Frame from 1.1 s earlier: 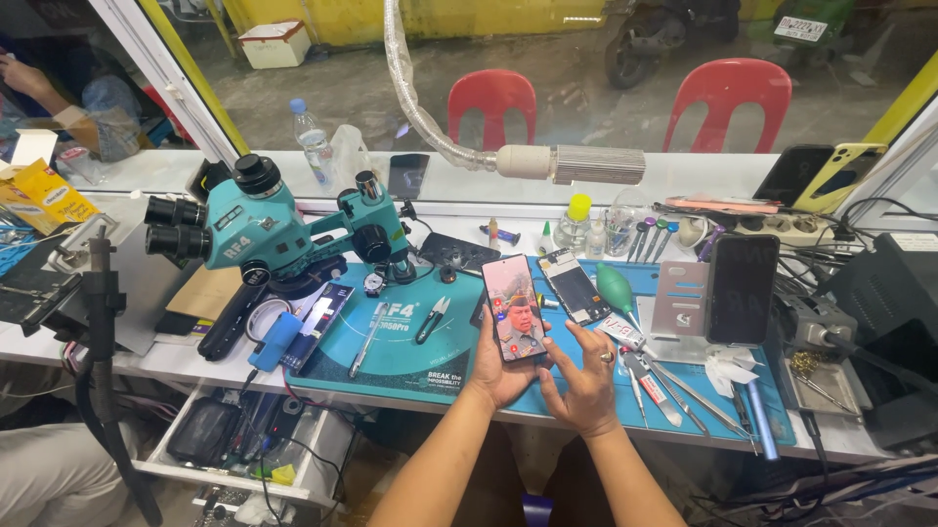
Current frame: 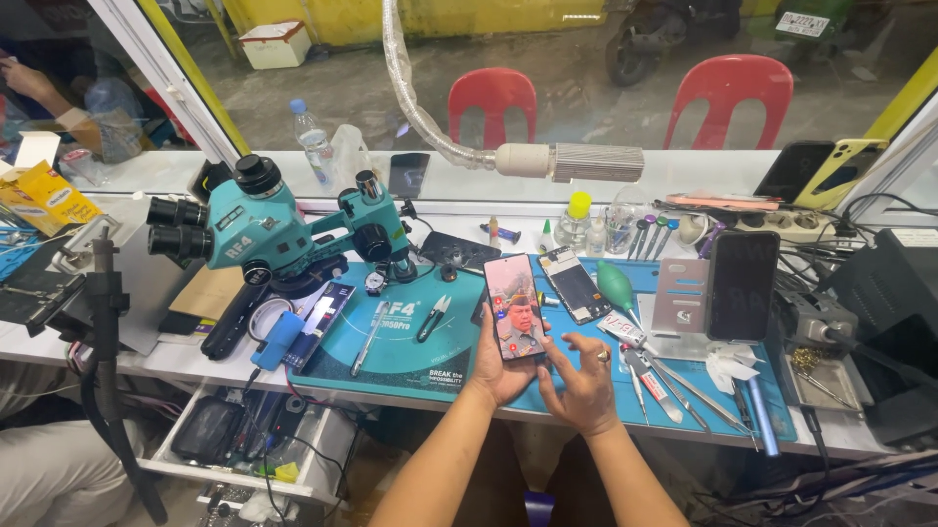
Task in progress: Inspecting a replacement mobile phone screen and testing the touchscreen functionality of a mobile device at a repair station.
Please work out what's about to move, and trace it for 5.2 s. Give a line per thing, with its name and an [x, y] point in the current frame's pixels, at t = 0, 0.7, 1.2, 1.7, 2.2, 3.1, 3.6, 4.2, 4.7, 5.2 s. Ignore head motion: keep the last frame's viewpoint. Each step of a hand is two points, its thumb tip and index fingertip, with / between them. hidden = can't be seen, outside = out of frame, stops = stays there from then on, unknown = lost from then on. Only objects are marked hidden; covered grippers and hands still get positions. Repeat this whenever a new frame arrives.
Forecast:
right hand: [543, 366]/[543, 341] [557, 380]/[541, 355] [554, 385]/[535, 362] [547, 389]/[516, 359] [548, 390]/[527, 364] [550, 387]/[530, 361] [553, 386]/[533, 358] [555, 383]/[539, 354] [556, 380]/[544, 347] [555, 381]/[534, 346]

